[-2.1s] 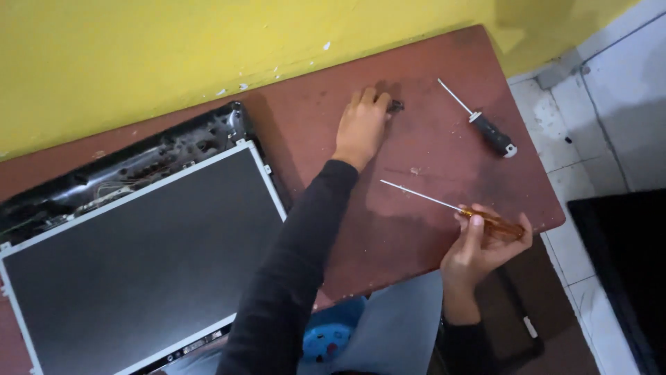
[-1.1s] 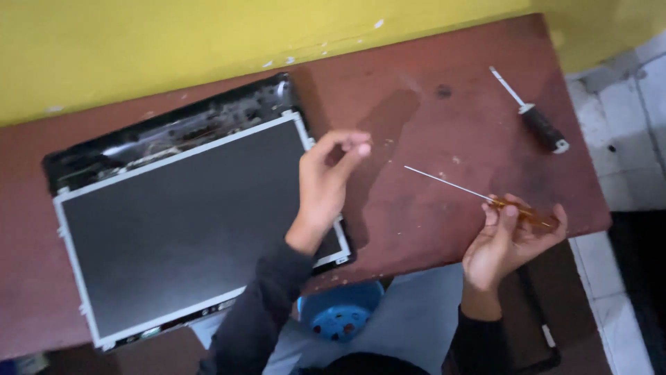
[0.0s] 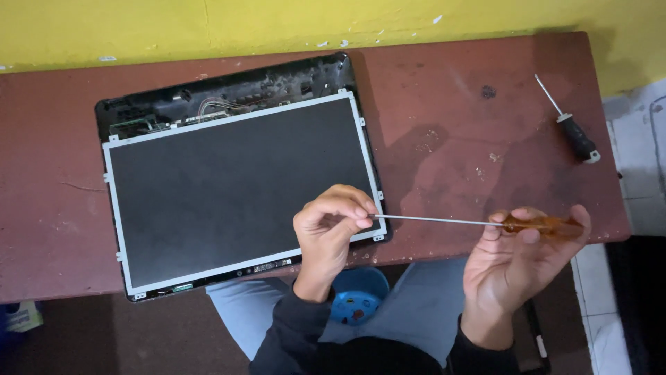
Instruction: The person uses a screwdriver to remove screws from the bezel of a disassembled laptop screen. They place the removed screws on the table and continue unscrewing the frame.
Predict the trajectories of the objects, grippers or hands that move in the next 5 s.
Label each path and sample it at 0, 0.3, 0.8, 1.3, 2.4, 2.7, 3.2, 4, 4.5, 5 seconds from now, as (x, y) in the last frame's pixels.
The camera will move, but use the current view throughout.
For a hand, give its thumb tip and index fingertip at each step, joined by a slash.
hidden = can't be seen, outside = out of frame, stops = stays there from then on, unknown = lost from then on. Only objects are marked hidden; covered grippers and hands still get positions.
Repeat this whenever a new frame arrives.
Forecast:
orange-handled screwdriver: (502, 224) (502, 223) (489, 213) (503, 179) (458, 171) (453, 171) (416, 176) hidden hidden hidden
small dark screw: (373, 216) (372, 207) (375, 208) (386, 189) hidden hidden hidden hidden hidden hidden
left hand: (370, 217)/(363, 219) (371, 208)/(365, 210) (377, 215)/(362, 201) (399, 227)/(398, 178) (389, 216)/(395, 187) (389, 216)/(393, 189) (425, 197)/(405, 156) (428, 166)/(469, 160) (432, 171)/(469, 163) (432, 172)/(460, 162)
right hand: (529, 229)/(575, 214) (530, 230)/(581, 216) (517, 216)/(553, 199) (521, 170)/(613, 142) (452, 173)/(513, 128) (448, 176)/(501, 130) (404, 176)/(435, 150) (432, 188)/(436, 195) (430, 188)/(461, 206) (440, 177)/(447, 189)

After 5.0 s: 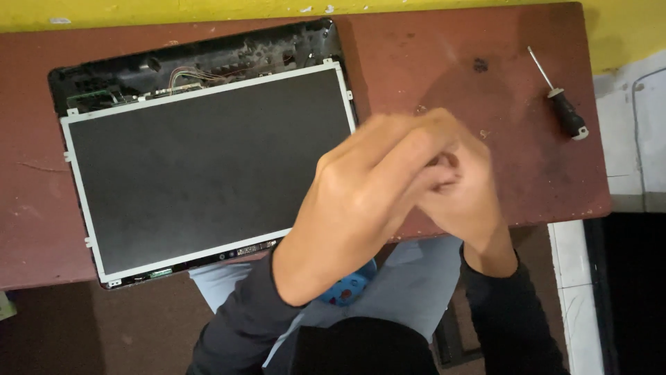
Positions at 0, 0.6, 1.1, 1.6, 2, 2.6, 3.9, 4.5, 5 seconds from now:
orange-handled screwdriver: hidden hidden hidden hidden hidden (505, 179) (541, 196) (558, 213) (556, 213)
left hand: (430, 150)/(462, 138) (440, 152)/(473, 134) (440, 151)/(446, 135) (420, 155)/(448, 140) (430, 159)/(454, 137) (471, 83)/(479, 72) (424, 123)/(422, 132) (400, 204)/(403, 213) (398, 202)/(403, 213)
right hand: (434, 157)/(441, 169) (409, 174)/(433, 191) (421, 157)/(423, 161) (413, 166)/(435, 170) (420, 168)/(432, 187) (513, 179)/(523, 171) (565, 201)/(569, 194) (598, 220)/(609, 200) (597, 220)/(610, 201)

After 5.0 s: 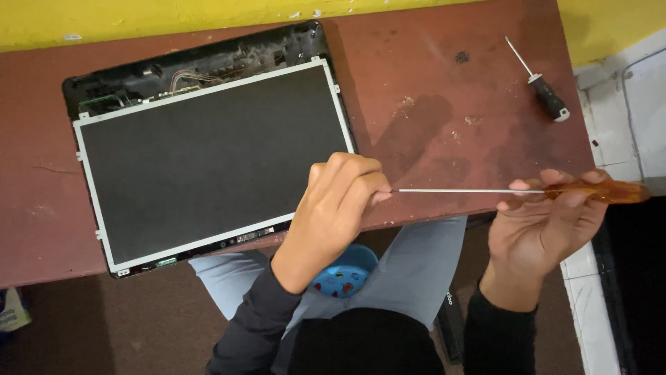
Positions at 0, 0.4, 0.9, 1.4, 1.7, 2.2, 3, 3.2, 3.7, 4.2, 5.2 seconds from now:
orange-handled screwdriver: (539, 192) (539, 190) (501, 172) (499, 118) (452, 40) (388, 32) (371, 44) (371, 44) (372, 47) (365, 36) hidden
small dark screw: (394, 191) (395, 189) (375, 178) (370, 135) hidden hidden hidden hidden hidden hidden hidden
left hand: (379, 182)/(383, 191) (362, 177)/(381, 184) (373, 172)/(372, 160) (357, 151)/(327, 104) (368, 138)/(363, 82) (341, 88)/(350, 84) (344, 84)/(349, 90) (346, 85)/(350, 90) (343, 84)/(348, 92) (364, 18)/outside outside
right hand: (578, 195)/(589, 175) (573, 194)/(590, 175) (530, 166)/(528, 158) (521, 107)/(537, 95) (436, 34)/(449, 23) (351, 52)/(374, 23) (336, 66)/(357, 41) (337, 67)/(352, 46) (338, 66)/(351, 51) (375, 47)/(382, 51) (406, 155)/(417, 162)

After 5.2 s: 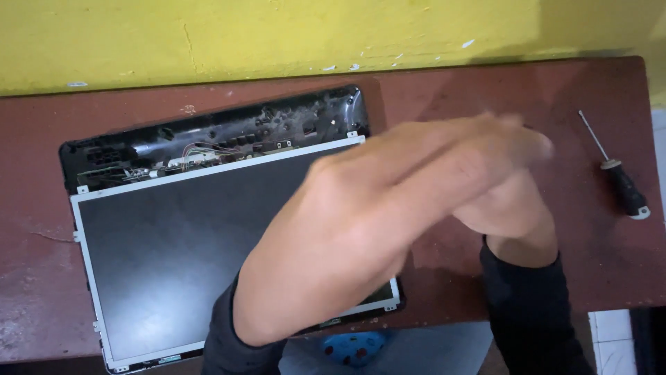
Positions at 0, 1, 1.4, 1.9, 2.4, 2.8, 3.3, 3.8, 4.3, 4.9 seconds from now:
orange-handled screwdriver: hidden (429, 144) (382, 138) hidden hidden hidden (628, 159) outside outside (607, 182)
left hand: (426, 137)/(499, 151) (457, 139)/(465, 154) (422, 114)/(436, 130) (399, 123)/(433, 144) (397, 152)/(455, 140) (424, 152)/(478, 128) (360, 164)/(331, 149) (478, 158)/(486, 148) (486, 133)/(501, 129) (474, 144)/(471, 150)
right hand: (444, 236)/(457, 249) (422, 173)/(429, 187) (420, 150)/(425, 162) (422, 144)/(441, 158) (419, 149)/(433, 159) (418, 149)/(436, 158) (640, 157)/(663, 140) outside outside (653, 199)/(650, 183)

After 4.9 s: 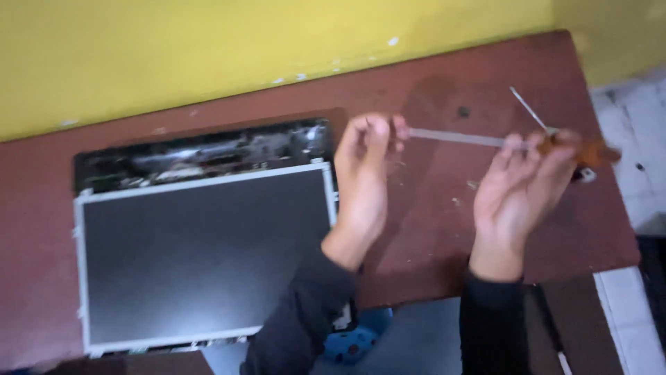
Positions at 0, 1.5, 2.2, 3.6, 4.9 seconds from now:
orange-handled screwdriver: (531, 147) (541, 248) (489, 301) (476, 313) (470, 284)
small dark screw: hidden hidden (333, 283) (316, 304) (344, 306)
left hand: (382, 125)/(388, 131) (431, 127)/(437, 131) (304, 275)/(313, 231) (294, 306)/(310, 270) (332, 351)/(339, 304)
right hand: (568, 155)/(568, 142) (575, 258)/(562, 244) (527, 316)/(523, 292) (513, 333)/(509, 303) (507, 289)/(494, 268)

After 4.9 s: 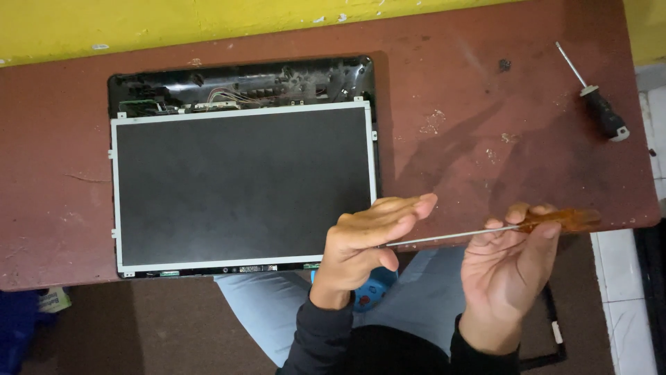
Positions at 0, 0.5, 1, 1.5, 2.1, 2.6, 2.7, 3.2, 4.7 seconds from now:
orange-handled screwdriver: (514, 226) (559, 182) (489, 24) (437, 49) (432, 47) (428, 49) (426, 50) (418, 57) (421, 108)
small dark screw: (383, 246) (396, 189) hidden hidden hidden hidden hidden hidden hidden
left hand: (397, 263)/(410, 218) (261, 205)/(295, 157) (373, 97)/(384, 79) (379, 99)/(380, 101) (379, 101)/(379, 103) (378, 101)/(376, 104) (378, 101)/(376, 105) (378, 75)/(375, 37) (340, 156)/(328, 146)
right hand: (552, 229)/(540, 210) (600, 181)/(602, 169) (462, 21)/(470, 24) (410, 50)/(430, 45) (396, 51)/(419, 49) (390, 53)/(413, 52) (389, 53)/(412, 54) (375, 74)/(407, 47) (438, 74)/(418, 97)

